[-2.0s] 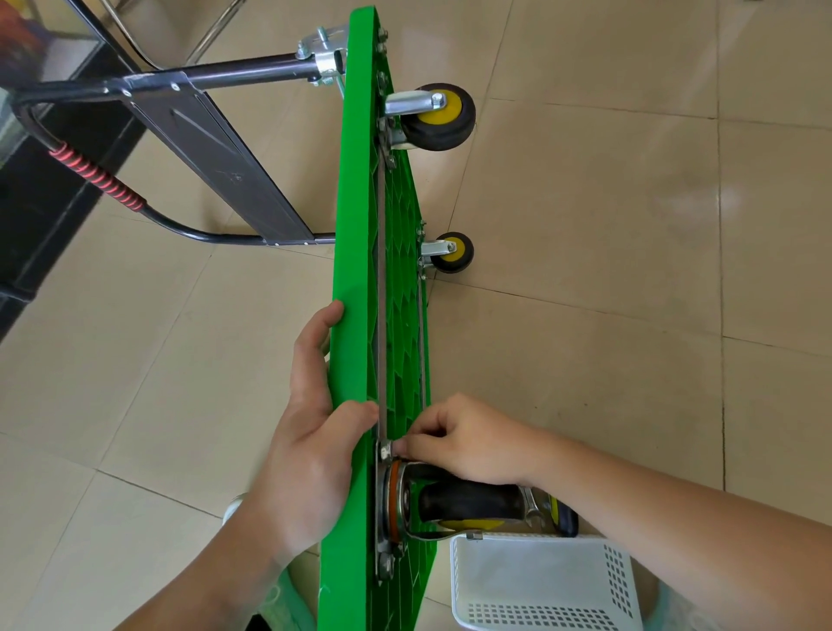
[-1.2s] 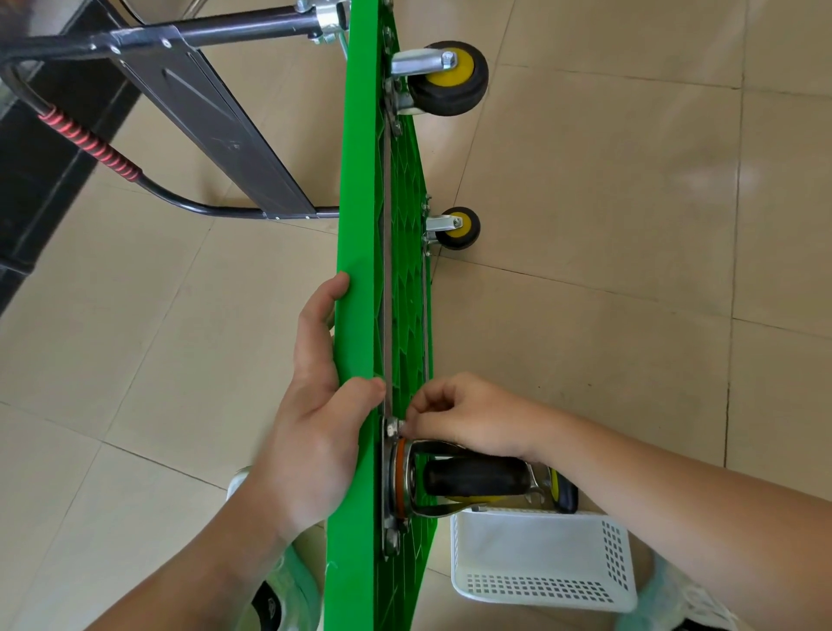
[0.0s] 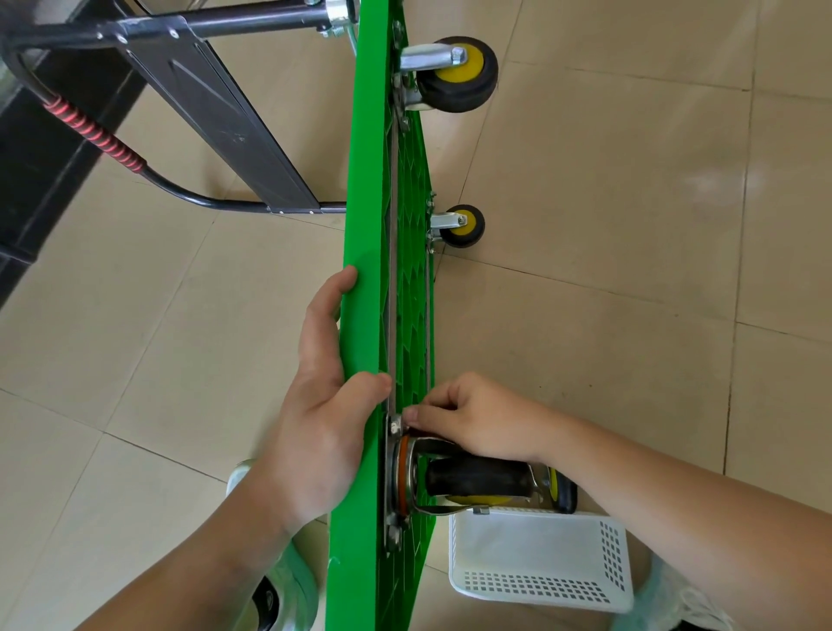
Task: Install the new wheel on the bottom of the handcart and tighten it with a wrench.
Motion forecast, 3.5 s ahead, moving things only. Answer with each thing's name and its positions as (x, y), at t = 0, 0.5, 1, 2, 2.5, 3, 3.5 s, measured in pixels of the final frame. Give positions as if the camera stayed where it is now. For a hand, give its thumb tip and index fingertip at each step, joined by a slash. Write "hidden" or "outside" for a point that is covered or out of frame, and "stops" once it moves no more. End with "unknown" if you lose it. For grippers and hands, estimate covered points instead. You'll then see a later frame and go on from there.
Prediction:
right hand: (398, 407)/(417, 440) (407, 413)/(405, 428) (396, 410)/(414, 440) (401, 414)/(409, 426) (394, 411)/(404, 431) (397, 416)/(400, 427) (402, 415)/(407, 428)

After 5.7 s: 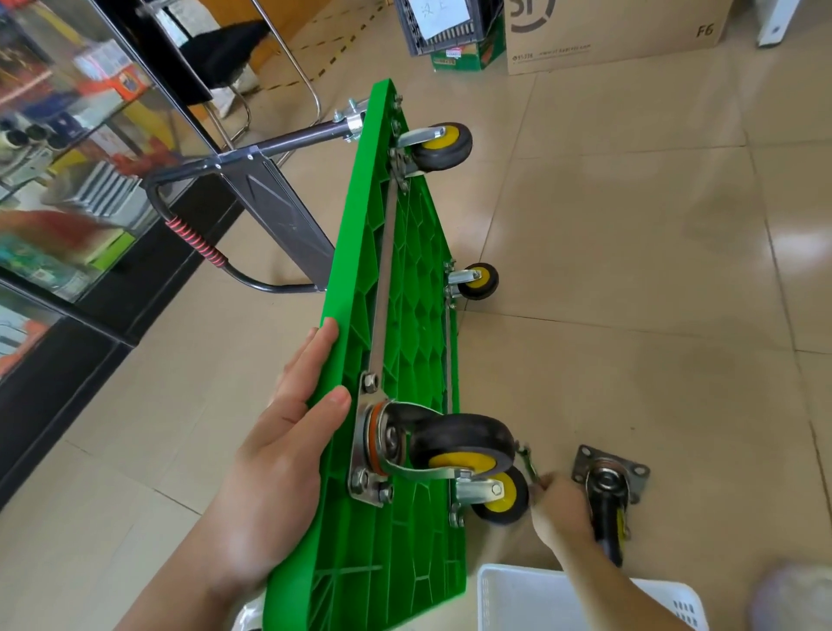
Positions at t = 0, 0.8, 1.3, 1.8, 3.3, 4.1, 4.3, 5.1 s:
green platform handcart: (380, 345) (335, 293) (328, 275) (343, 286) (328, 269) stops
silver open-ended wrench: (534, 474) (436, 313) (371, 291) (386, 384) (364, 288) (338, 285) (339, 280) (363, 240)
left hand: (338, 397)/(336, 320) (333, 385)/(324, 313) (340, 386)/(322, 311) (327, 358)/(324, 301) (326, 351)/(323, 298) (325, 349)/(319, 298) (325, 349)/(320, 298) (325, 348)/(313, 294)
right hand: (540, 485)/(537, 492) (443, 302)/(439, 313) (390, 327)/(376, 308) (388, 370)/(366, 378) (375, 279)/(358, 274) (355, 290)/(337, 277) (354, 282)/(343, 270) (377, 244)/(374, 228)

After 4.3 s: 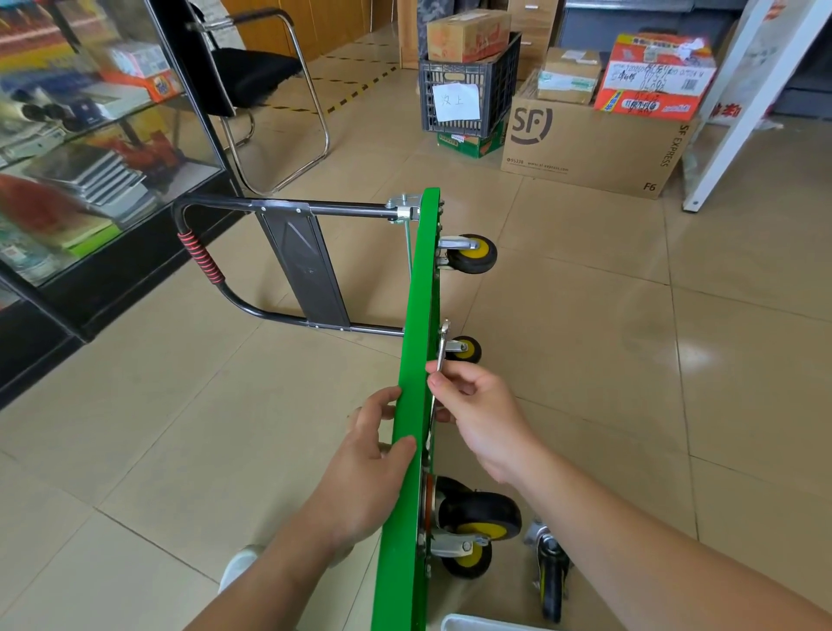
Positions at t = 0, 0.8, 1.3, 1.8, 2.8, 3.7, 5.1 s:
silver open-ended wrench: (435, 384) (467, 366) (448, 389) (437, 391) (473, 455) (461, 458) (467, 408)
right hand: (429, 377)/(422, 366) (459, 357)/(457, 344) (432, 407)/(429, 382) (428, 398)/(418, 375) (428, 463)/(434, 456) (422, 450)/(429, 466) (461, 385)/(441, 384)

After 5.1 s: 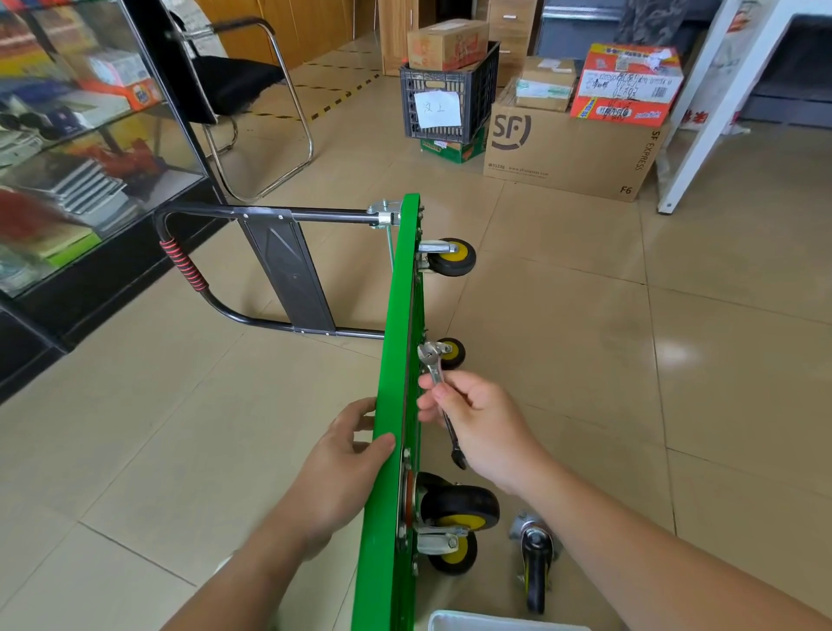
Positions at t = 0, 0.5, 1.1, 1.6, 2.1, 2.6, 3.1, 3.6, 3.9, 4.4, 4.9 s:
green platform handcart: (399, 368) (398, 372) (396, 373) (396, 367) (396, 365) (396, 373) (394, 371) (393, 373) (392, 375) (389, 383) (393, 376)
silver open-ended wrench: (443, 405) (442, 407) (419, 391) (419, 385) (443, 376) (426, 402) (421, 396) (417, 404) (418, 415) (409, 415) (417, 395)
left hand: (388, 427)/(389, 396) (388, 428)/(390, 399) (386, 432)/(389, 398) (385, 433)/(387, 398) (385, 435)/(388, 401) (387, 432)/(389, 400) (385, 431)/(387, 399) (386, 430)/(380, 390) (389, 427)/(380, 380) (385, 433)/(384, 386) (384, 438)/(386, 391)
right hand: (438, 383)/(419, 382) (431, 391)/(426, 376) (392, 410)/(405, 387) (403, 377)/(409, 365) (432, 358)/(436, 348) (401, 425)/(404, 396) (399, 413)/(401, 391) (395, 422)/(396, 403) (396, 432)/(399, 417) (390, 430)/(387, 413) (404, 388)/(404, 374)

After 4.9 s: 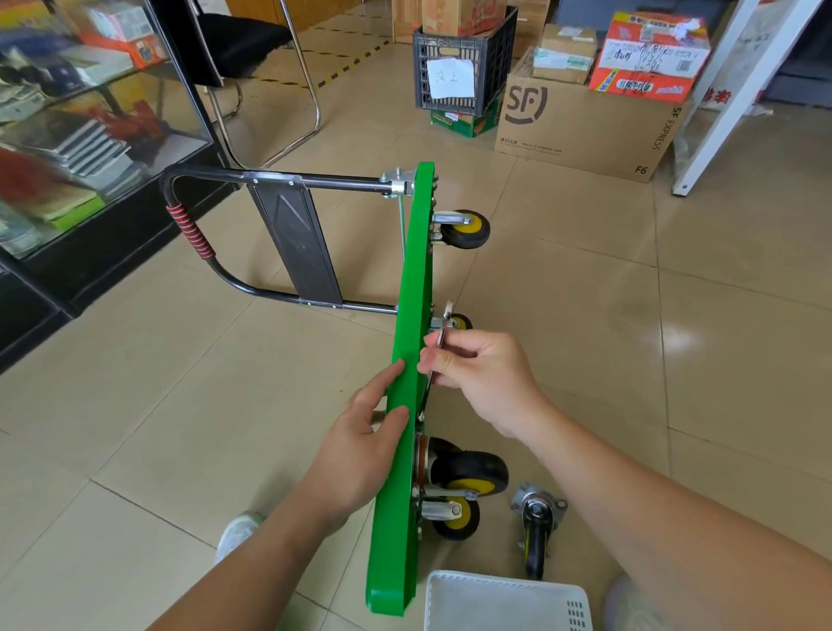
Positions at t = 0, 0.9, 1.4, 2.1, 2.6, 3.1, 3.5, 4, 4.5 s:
green platform handcart: (410, 341) (410, 345) (408, 342) (410, 335) (410, 342) (410, 339) (410, 342) (407, 360) (408, 338)
silver open-ended wrench: (434, 360) (447, 373) (436, 361) (460, 334) (440, 377) (434, 375) (440, 386) (430, 444) (426, 358)
left hand: (399, 402)/(402, 356) (400, 420)/(401, 369) (399, 421)/(403, 368) (396, 423)/(408, 367) (395, 424)/(404, 368) (395, 424)/(404, 369) (396, 424)/(405, 370) (401, 423)/(406, 367) (395, 422)/(401, 369)
right hand: (421, 353)/(422, 339) (428, 385)/(431, 365) (419, 364)/(419, 348) (453, 318)/(454, 308) (423, 391)/(423, 372) (416, 389)/(416, 371) (421, 402)/(421, 374) (417, 444)/(412, 414) (419, 343)/(413, 338)

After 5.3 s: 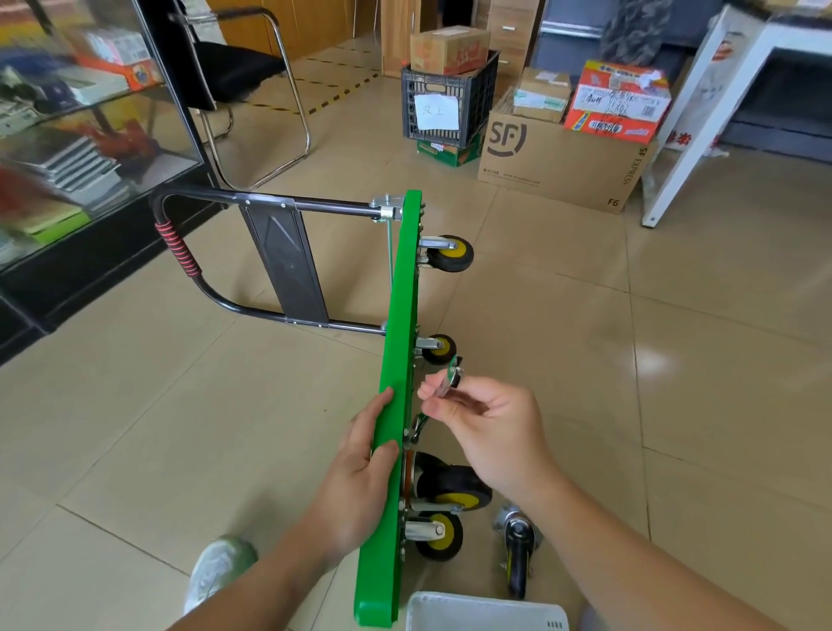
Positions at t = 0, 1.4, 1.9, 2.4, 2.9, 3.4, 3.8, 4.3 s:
silver open-ended wrench: (437, 397) (443, 350) (431, 386) (430, 403) (410, 436) (431, 418) (424, 425) (411, 367)
right hand: (424, 404)/(423, 382) (441, 332)/(440, 330) (415, 395)/(412, 381) (412, 423)/(411, 404) (402, 446)/(396, 421) (416, 431)/(415, 409) (413, 438)/(405, 417) (401, 349)/(401, 336)

